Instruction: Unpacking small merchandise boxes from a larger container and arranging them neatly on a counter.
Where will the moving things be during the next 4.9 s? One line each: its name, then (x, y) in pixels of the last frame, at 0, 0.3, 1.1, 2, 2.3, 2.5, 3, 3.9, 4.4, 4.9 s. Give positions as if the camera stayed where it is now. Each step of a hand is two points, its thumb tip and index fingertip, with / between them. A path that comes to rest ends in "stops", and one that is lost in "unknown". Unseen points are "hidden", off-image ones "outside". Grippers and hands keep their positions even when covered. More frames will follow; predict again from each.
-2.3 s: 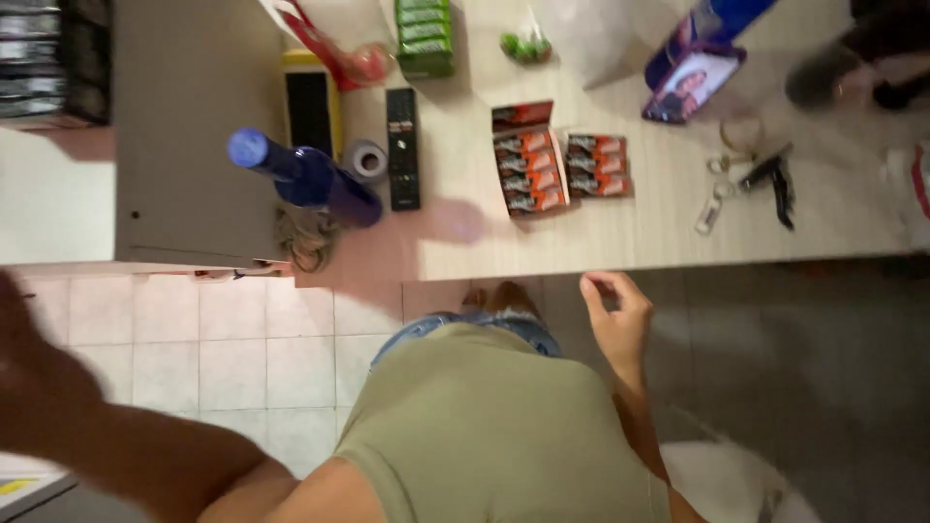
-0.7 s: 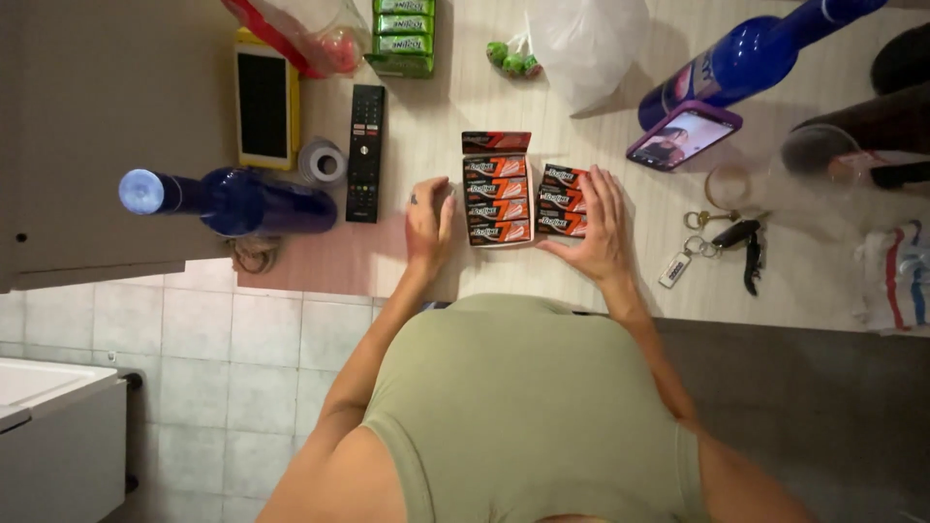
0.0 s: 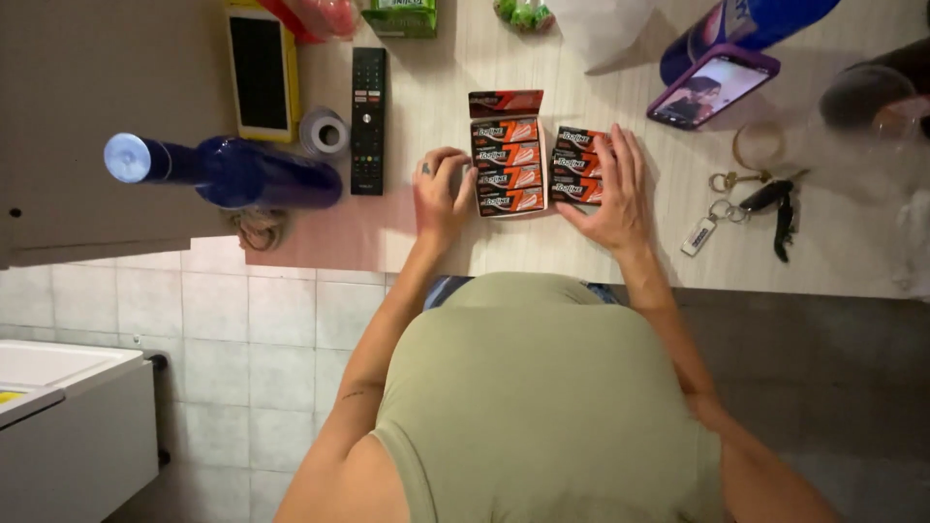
open red and black gum display box: (509, 158) (506, 162) (486, 163) (490, 168) stops
red and black gum pack: (506, 132) (506, 132) (490, 145) (496, 146) (499, 147) (542, 193) (586, 180) (584, 187) stops
red and black gum pack: hidden hidden hidden hidden hidden hidden (496, 165) (590, 169) stops
red and black gum pack: hidden hidden hidden hidden hidden hidden hidden hidden (499, 187) (542, 192)
left hand: (476, 172)/(470, 165) (477, 171)/(468, 167) (468, 152)/(474, 148) (475, 171)/(485, 160) (477, 168)/(493, 156) (523, 188)/(525, 179) (482, 194)/(493, 182) (475, 207)/(493, 185) (468, 202)/(488, 199) (516, 196)/(515, 187)
right hand: (556, 208)/(596, 141) (554, 212)/(590, 143) (546, 180)/(549, 174) (606, 157)/(602, 156) (603, 157)/(603, 155) (546, 188)/(549, 170) (602, 187)/(604, 174) (616, 167)/(615, 162) (608, 161)/(611, 158) (565, 193)/(566, 180)

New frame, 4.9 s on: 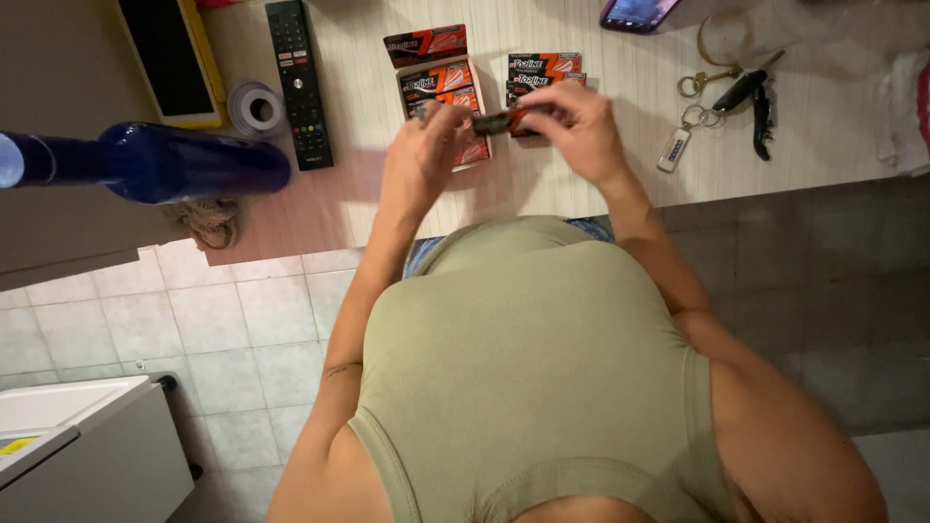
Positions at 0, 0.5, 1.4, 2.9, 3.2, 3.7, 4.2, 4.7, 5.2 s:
red and black gum pack: (498, 122) (542, 68) hidden hidden hidden hidden hidden hidden hidden
red and black gum pack: hidden (446, 103) (483, 128) hidden hidden hidden hidden hidden hidden
red and black gum pack: hidden hidden hidden (447, 103) (451, 106) (490, 115) (489, 84) (434, 105) (437, 101)
left hand: (471, 132)/(468, 122) (433, 125)/(435, 108) (485, 131)/(462, 125) (416, 108)/(424, 107) (433, 109)/(425, 96) (488, 130)/(479, 115) (464, 178)/(447, 155) (472, 172)/(438, 138) (465, 174)/(437, 133)
right hand: (523, 119)/(521, 103) (568, 68)/(567, 62) (496, 125)/(489, 110) (572, 68)/(572, 62) (564, 72)/(564, 65) (503, 112)/(501, 99) (516, 79)/(512, 71) (452, 106)/(456, 101) (468, 99)/(471, 92)

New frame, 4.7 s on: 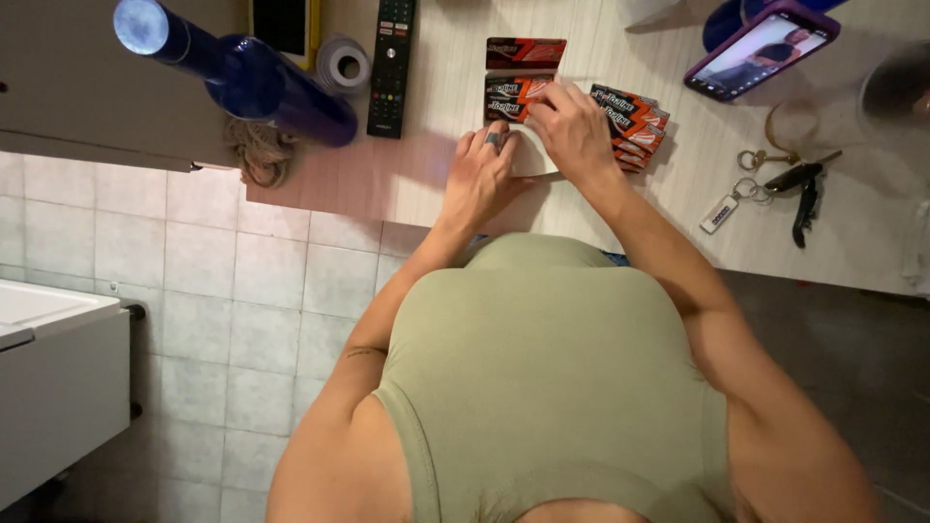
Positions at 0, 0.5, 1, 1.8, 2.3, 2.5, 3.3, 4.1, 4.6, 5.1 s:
red and black gum pack: hidden hidden (619, 119) (521, 124) stops
left hand: (534, 180)/(514, 139) (525, 181)/(513, 135) (528, 180)/(516, 135) (510, 179)/(504, 126) (511, 177)/(506, 128) (510, 178)/(508, 125) (521, 175)/(488, 103) (506, 174)/(481, 104) (509, 175)/(481, 94) (510, 175)/(479, 92)
right hand: (534, 114)/(540, 110) (554, 112)/(558, 105) (624, 140)/(637, 107) (517, 129)/(526, 122) (519, 130)/(529, 128) (523, 129)/(531, 126) (719, 91)/(770, 58) (571, 189)/(575, 177) (554, 180)/(562, 186) (554, 179)/(566, 185)

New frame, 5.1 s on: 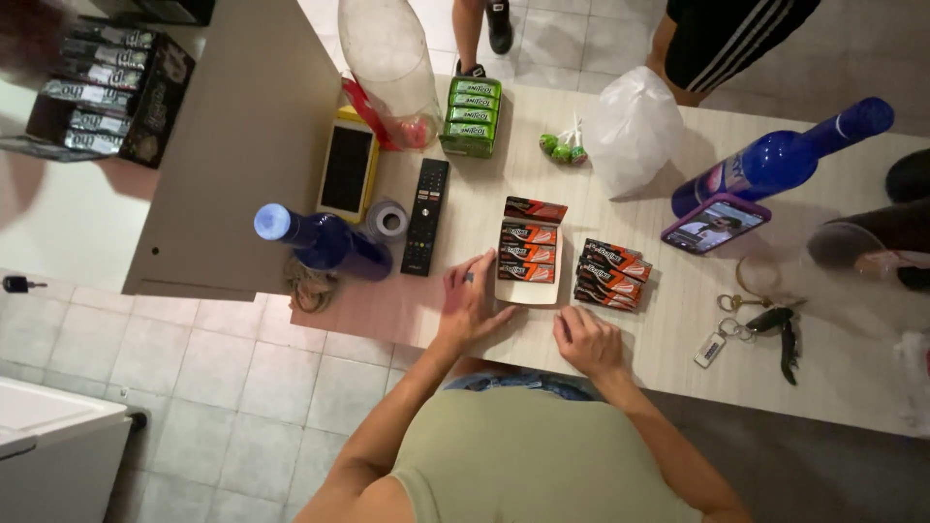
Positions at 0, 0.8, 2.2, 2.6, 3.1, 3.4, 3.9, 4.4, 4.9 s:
red and black gum pack: hidden hidden hidden hidden hidden hidden (615, 265) (615, 264) (534, 290)
left hand: (517, 315)/(492, 250) (501, 302)/(488, 239) (495, 282)/(491, 242) (491, 280)/(489, 242) (490, 278)/(489, 241) (495, 280)/(493, 243) (494, 289)/(493, 254) (490, 292)/(483, 262) (517, 333)/(485, 271)
right hand: (555, 318)/(566, 324) (556, 311)/(564, 318) (555, 312)/(566, 321) (555, 308)/(563, 318) (555, 307)/(564, 318) (558, 308)/(568, 316) (578, 311)/(584, 322) (635, 271)/(647, 257) (559, 285)/(564, 280)

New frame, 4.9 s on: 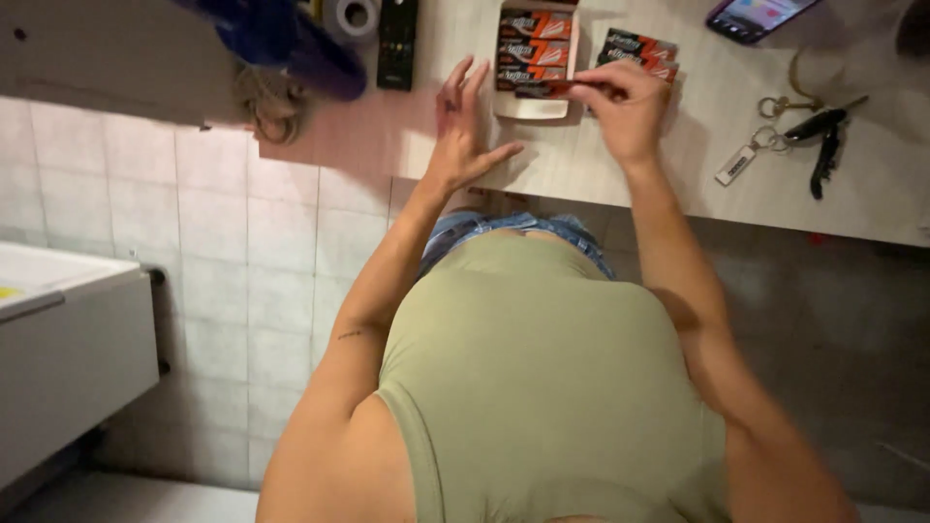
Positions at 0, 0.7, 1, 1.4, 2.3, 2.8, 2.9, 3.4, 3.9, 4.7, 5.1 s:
red and black gum pack: hidden (636, 59) (634, 75) (530, 96) (531, 106) stops
red and black gum pack: hidden hidden hidden hidden (573, 58) (539, 52) (539, 52) (539, 52) hidden hidden hidden
red and black gum pack: hidden hidden hidden hidden hidden hidden (631, 92) (624, 86) (536, 49) stops
left hand: (521, 144)/(482, 64) (522, 128)/(538, 106) (523, 119)/(532, 108) (503, 124)/(514, 79) (507, 123)/(510, 78) (520, 126)/(527, 107) (522, 123)/(528, 104) (518, 118)/(528, 105) (512, 113)/(525, 105) (539, 122)/(534, 64) (535, 127)/(536, 66)
right hand: (573, 82)/(580, 73) (637, 62)/(652, 46) (643, 80)/(660, 69) (540, 94)/(548, 82) (594, 58)/(613, 39) (587, 76)/(594, 71) (621, 100)/(631, 81) (624, 103)/(639, 71) (543, 61)/(546, 60) (628, 115)/(642, 82) (618, 114)/(633, 86)

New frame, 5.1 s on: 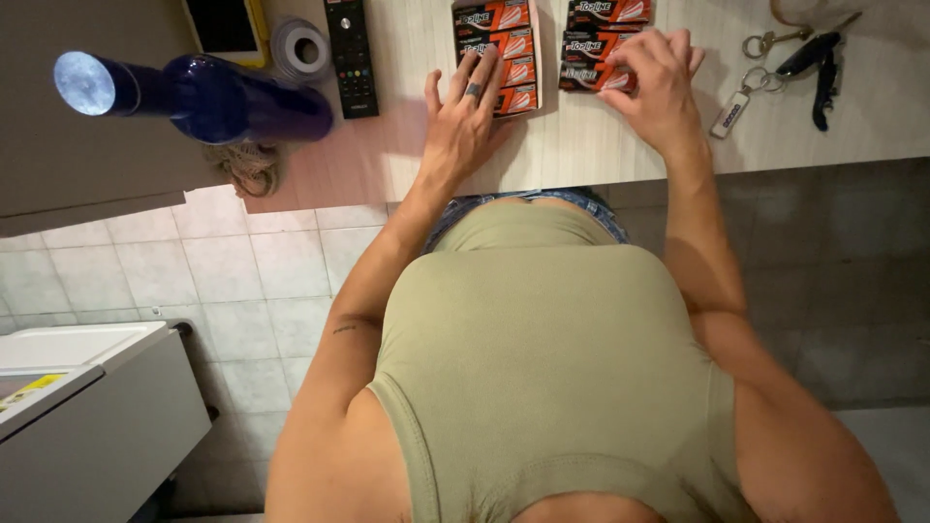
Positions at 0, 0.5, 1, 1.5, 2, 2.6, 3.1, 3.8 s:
red and black gum pack: (599, 46) (491, 19) (493, 16) (493, 16) hidden hidden hidden hidden
red and black gum pack: (609, 10) (609, 10) (609, 10) (611, 16) (492, 14) stops
red and black gum pack: hidden hidden hidden hidden (611, 15) (601, 16) (498, 41) (495, 43)
left hand: (513, 121)/(501, 61) (510, 113)/(501, 59) (510, 117)/(501, 62) (509, 120)/(504, 60) (507, 113)/(474, 44) (507, 126)/(481, 45) (500, 128)/(462, 51) (497, 129)/(468, 52)
right hand: (597, 91)/(607, 59) (499, 22)/(498, 10) (529, 26)/(527, 15) (620, 12)/outside (498, 10)/(510, 8) (605, 27)/outside (530, 32)/(537, 20) (594, 50)/(605, 19)

